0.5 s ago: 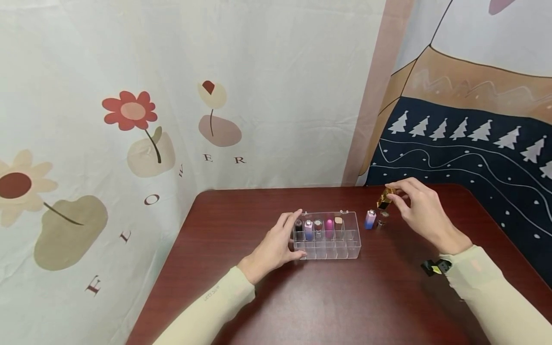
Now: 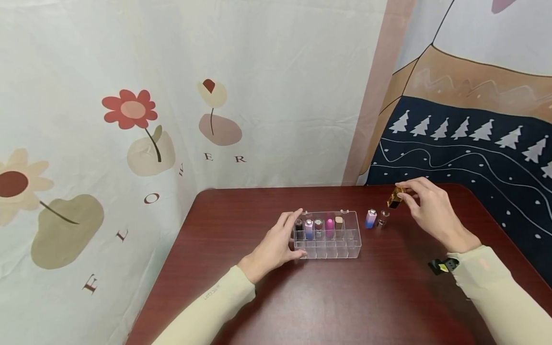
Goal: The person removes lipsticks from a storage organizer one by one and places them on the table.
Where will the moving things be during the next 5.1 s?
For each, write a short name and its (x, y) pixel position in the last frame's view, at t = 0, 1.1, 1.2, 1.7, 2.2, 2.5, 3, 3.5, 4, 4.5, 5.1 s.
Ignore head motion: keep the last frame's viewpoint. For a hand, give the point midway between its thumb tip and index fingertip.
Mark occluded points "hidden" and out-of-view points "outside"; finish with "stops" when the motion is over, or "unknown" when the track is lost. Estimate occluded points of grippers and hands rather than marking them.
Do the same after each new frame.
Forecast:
gold and black square lipstick: (395, 198) (398, 213) (398, 215) stops
right hand: (392, 191) (392, 206) (391, 209) (390, 213) (389, 212) (390, 207) (379, 205) (356, 213) (337, 221) (334, 223) (332, 224)

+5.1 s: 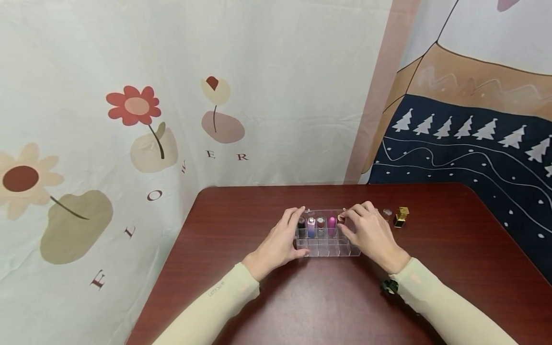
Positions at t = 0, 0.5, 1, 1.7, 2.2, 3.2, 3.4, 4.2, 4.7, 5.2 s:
slim rose-gold lipstick: (341, 221) (341, 221) (341, 222) (341, 223) (341, 223) (343, 220) (343, 220) (347, 216) (356, 211) (362, 205)
right hand: (334, 223) (333, 221) (334, 222) (334, 223) (335, 223) (336, 219) (336, 219) (341, 215) (350, 209) (358, 203)

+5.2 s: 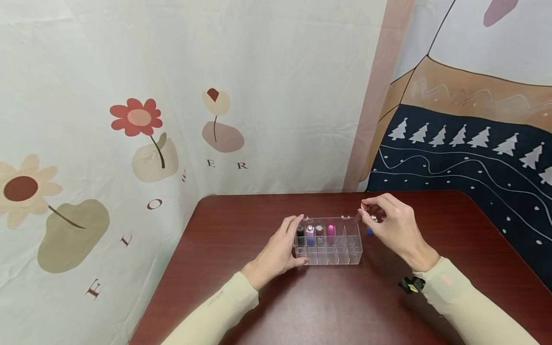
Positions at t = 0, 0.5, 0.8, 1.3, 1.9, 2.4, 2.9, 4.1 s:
slim rose-gold lipstick: (360, 212) (372, 205) (381, 205) (397, 200) (409, 203) (416, 206) (416, 213) (413, 223)
right hand: (355, 209) (370, 201) (380, 197) (394, 193) (409, 193) (415, 199) (413, 207) (409, 217)

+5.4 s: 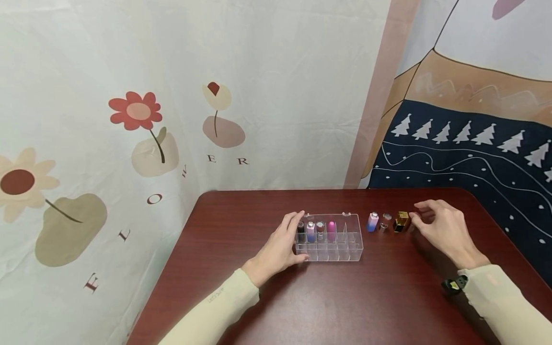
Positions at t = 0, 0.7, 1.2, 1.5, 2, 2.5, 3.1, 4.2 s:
right hand: (407, 212) (387, 209) (361, 217) (348, 220) (335, 224) (328, 228) (326, 229) (323, 228)

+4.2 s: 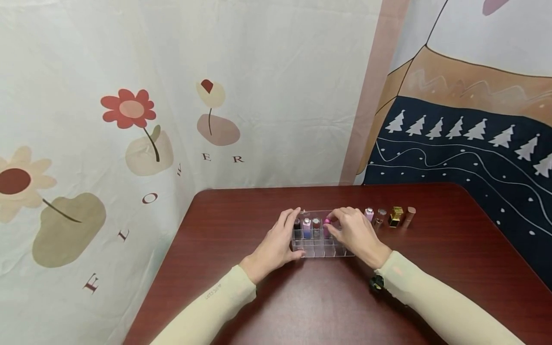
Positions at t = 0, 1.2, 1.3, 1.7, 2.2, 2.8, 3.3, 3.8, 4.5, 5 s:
bright pink lipstick: (327, 224) (328, 224) (328, 223) (329, 222) (330, 221) (332, 219) (335, 218) (340, 216) (349, 213) (352, 209)
right hand: (320, 225) (321, 224) (322, 224) (322, 222) (323, 221) (325, 218) (330, 216) (335, 214) (346, 209) (350, 207)

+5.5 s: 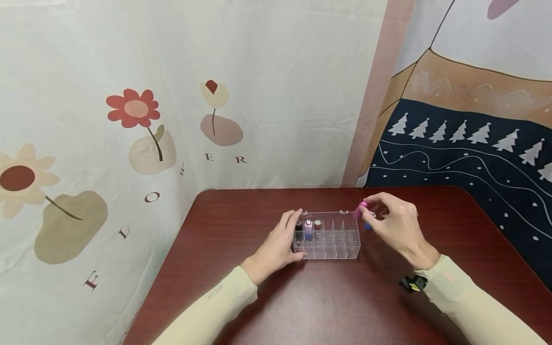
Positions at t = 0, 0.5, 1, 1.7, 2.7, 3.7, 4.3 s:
bright pink lipstick: (360, 210) (368, 211) (373, 213) (374, 218) (372, 225) (372, 230) (371, 231)
right hand: (357, 207) (363, 207) (369, 209) (370, 212) (367, 221) (367, 226) (367, 228)

